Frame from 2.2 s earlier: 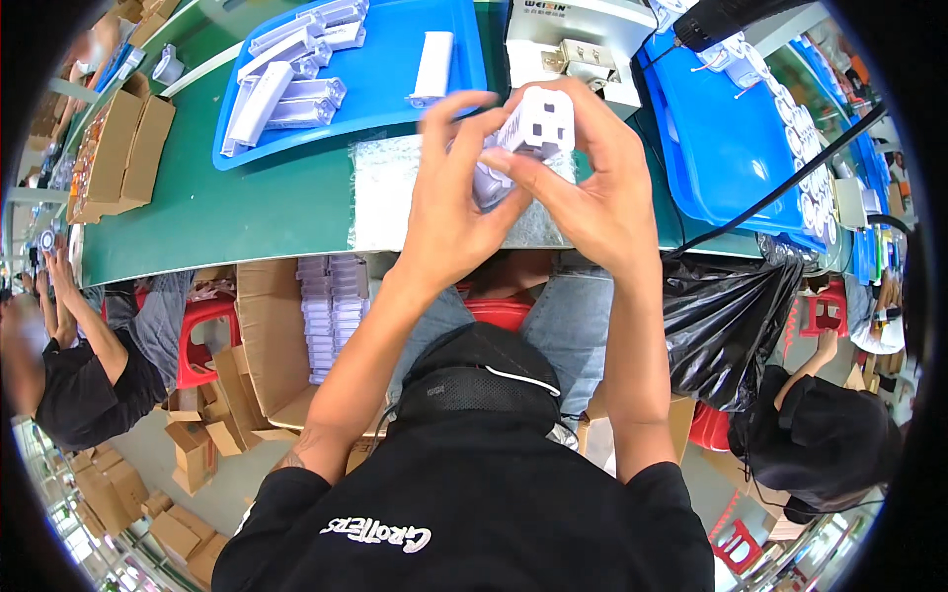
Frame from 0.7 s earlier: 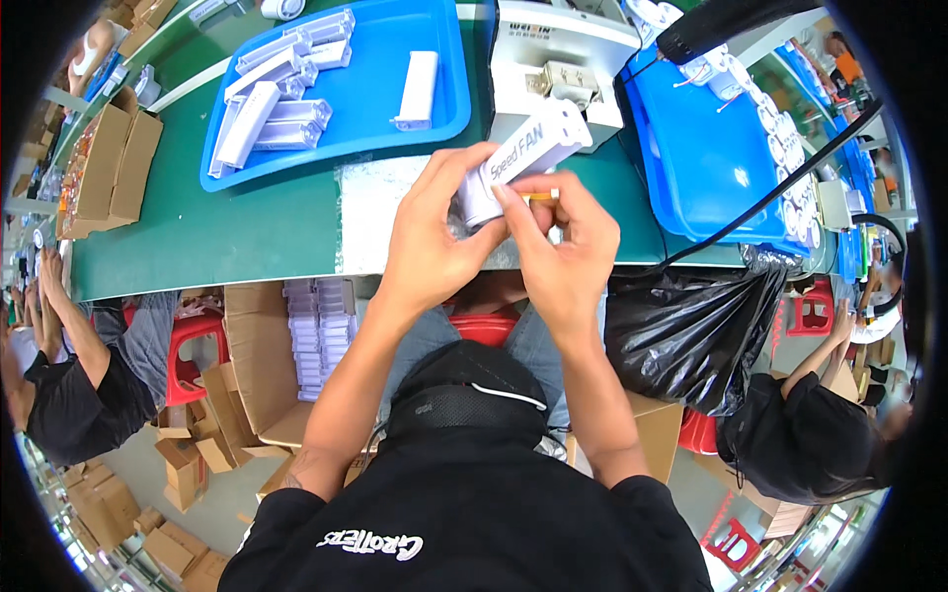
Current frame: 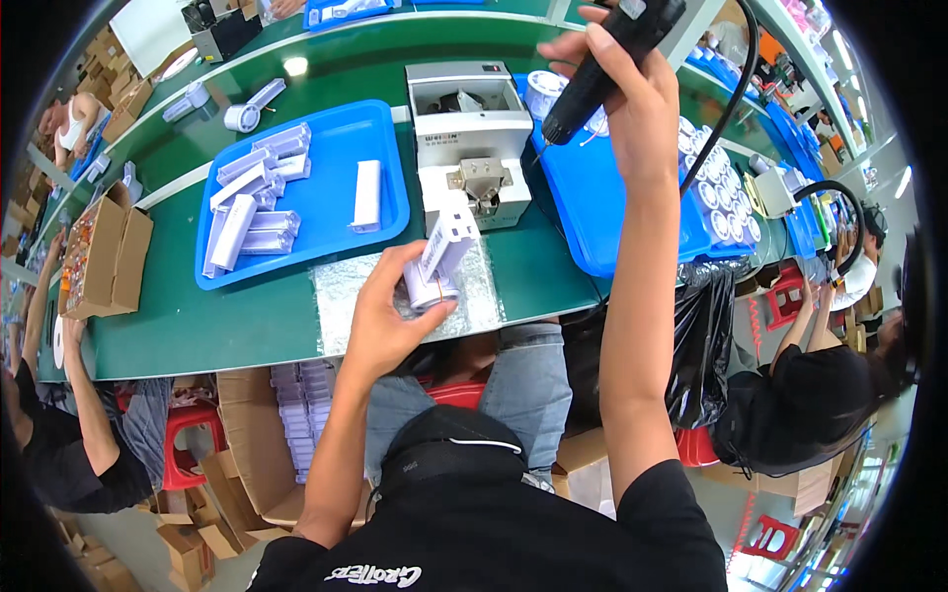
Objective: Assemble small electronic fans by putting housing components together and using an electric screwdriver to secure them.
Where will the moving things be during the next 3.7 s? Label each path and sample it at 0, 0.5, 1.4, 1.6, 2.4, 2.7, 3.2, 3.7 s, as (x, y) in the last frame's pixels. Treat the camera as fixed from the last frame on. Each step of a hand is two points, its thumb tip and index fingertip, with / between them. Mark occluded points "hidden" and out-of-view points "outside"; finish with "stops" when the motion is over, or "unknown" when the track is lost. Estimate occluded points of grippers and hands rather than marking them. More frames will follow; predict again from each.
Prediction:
black electric screwdriver: (610, 62) (659, 83) (577, 164) (548, 152) (552, 166) (552, 168) (543, 168) (540, 175)
right hand: (593, 39)/(597, 13) (696, 39)/(639, 9) (635, 47)/(576, 39) (586, 33)/(542, 34) (604, 52)/(561, 43) (602, 54)/(560, 41) (587, 59)/(551, 44) (612, 59)/(570, 37)

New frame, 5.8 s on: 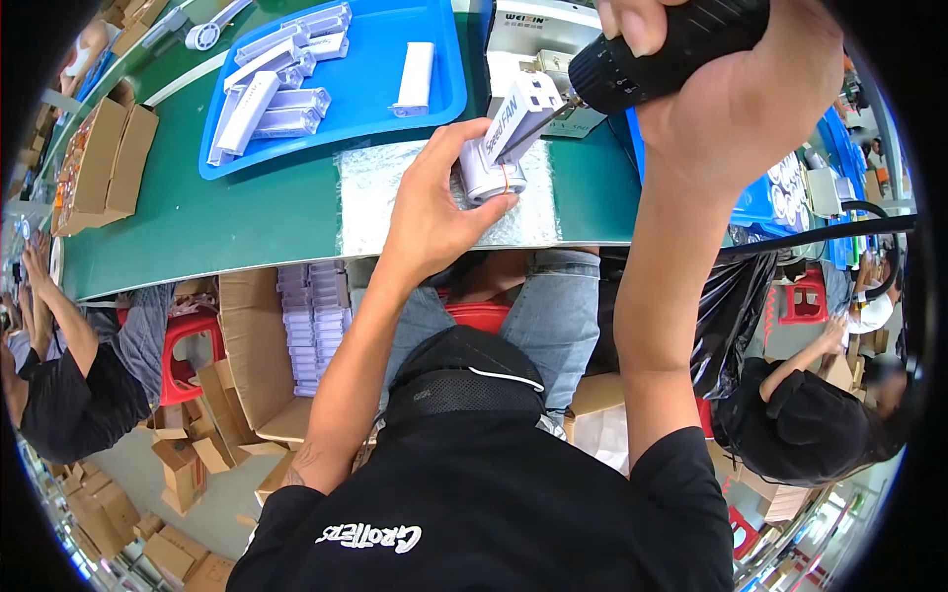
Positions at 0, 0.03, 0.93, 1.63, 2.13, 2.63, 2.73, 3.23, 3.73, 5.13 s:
black electric screwdriver: (681, 37) (675, 36) (755, 26) (717, 13) (707, 47) (680, 35) (674, 37) (702, 56) (725, 76) (741, 97)
left hand: (508, 202)/(486, 133) (508, 203)/(487, 134) (510, 196)/(485, 132) (503, 199)/(479, 133) (503, 197)/(481, 126) (502, 196)/(481, 127) (502, 196)/(481, 126) (502, 197)/(479, 128) (505, 198)/(481, 131) (508, 193)/(516, 173)

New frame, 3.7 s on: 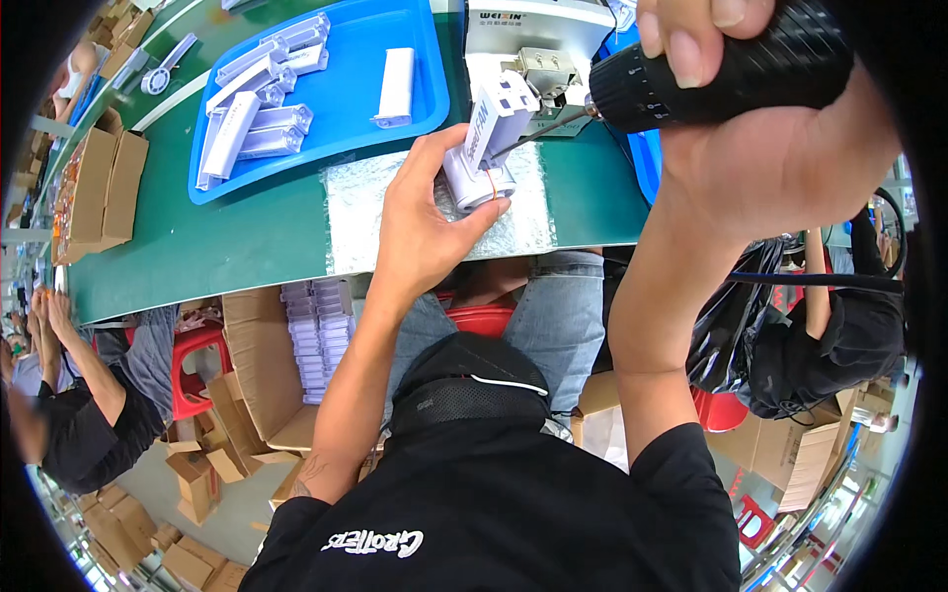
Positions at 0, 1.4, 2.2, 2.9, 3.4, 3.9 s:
white Speed FAN assembly: (487, 144) (507, 141) (515, 140) (518, 144) (511, 138) (488, 156)
black electric screwdriver: (726, 71) (744, 94) (759, 104) (751, 111) (840, 153) hidden
left hand: (499, 206)/(470, 137) (501, 201)/(508, 181) (496, 201)/(507, 171) (502, 216)/(501, 171) (500, 207)/(481, 165) (498, 210)/(475, 147)

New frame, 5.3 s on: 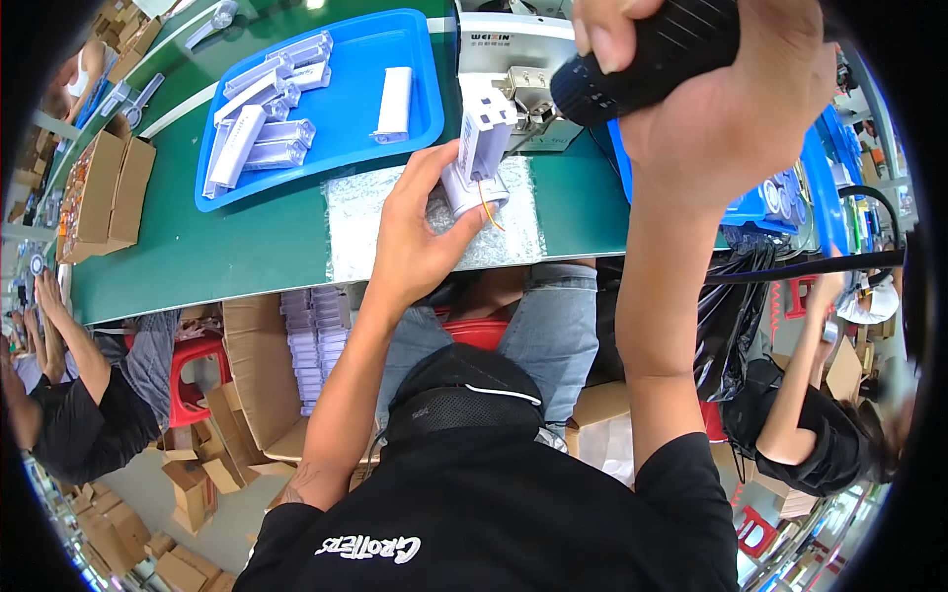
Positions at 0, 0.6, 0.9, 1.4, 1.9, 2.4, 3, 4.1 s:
white Speed FAN assembly: (478, 155) (479, 157) (481, 155) (481, 157) (476, 159) (282, 119) (302, 15) outside
black electric screwdriver: hidden (617, 41) (607, 42) (612, 48) (575, 49) (832, 251) (799, 169) outside
white rectangular fan handle: (394, 104) (394, 104) (394, 104) (394, 104) (394, 104) (394, 104) (394, 104) (351, 141)
left hand: (487, 212)/(465, 152) (487, 213)/(464, 150) (487, 213)/(465, 149) (484, 214)/(464, 150) (485, 211)/(465, 147) (356, 201)/(312, 124) (314, 6)/(304, 24) (380, 183)/(377, 141)

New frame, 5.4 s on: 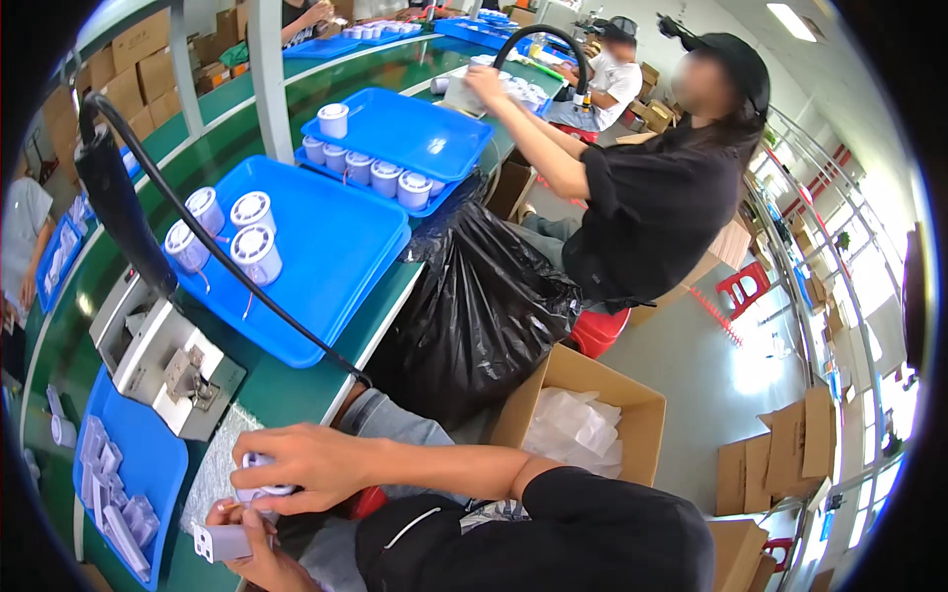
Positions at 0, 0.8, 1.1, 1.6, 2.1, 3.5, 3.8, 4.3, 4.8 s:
white rectangular fan handle: (222, 542) (190, 508) (191, 500) (179, 482) (192, 472) (231, 405) (231, 418) (231, 416) (231, 406)
white round fan head with wires: (264, 477) hidden hidden hidden hidden (257, 424) (260, 426) (260, 428) (257, 443)
left hand: (248, 513)/(230, 502) (201, 482)/(212, 478) (193, 477)/(203, 466) (173, 482)/(185, 447) (197, 474)/(207, 445) (278, 446)/(225, 419) stops
right hand: (267, 509)/(248, 487) (230, 486)/(224, 478) (222, 485)/(217, 479) (224, 484)/(227, 479) (243, 473)/(241, 467) (245, 432)/(217, 406) (248, 436)/(218, 418) (249, 435)/(225, 414) (245, 434)/(230, 407)

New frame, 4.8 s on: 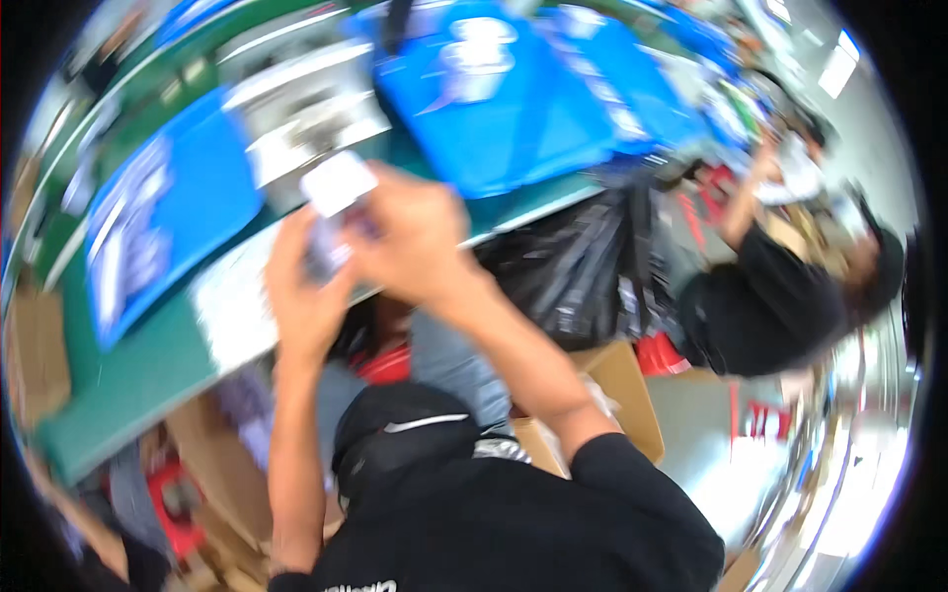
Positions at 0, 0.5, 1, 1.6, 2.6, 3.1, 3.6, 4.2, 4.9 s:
black electric screwdriver: (397, 22) (397, 22) outside outside (223, 104) (201, 148) (280, 20) (258, 70) (194, 142)
white rectangular fan handle: (335, 192) (292, 205) (340, 202) (292, 190) (296, 184) (300, 180) (283, 183) (299, 178) (298, 178)
white round fan head with wires: (327, 249) (327, 270) (342, 249) (303, 240) stops
left hand: (352, 259)/(318, 210) (298, 254)/(291, 206) (366, 264)/(328, 212) (330, 260)/(289, 207) (332, 259)/(286, 208) (335, 258)/(287, 207) (326, 258)/(283, 207) stops
right hand: (335, 228)/(339, 190) (353, 279)/(356, 260) outside unknown

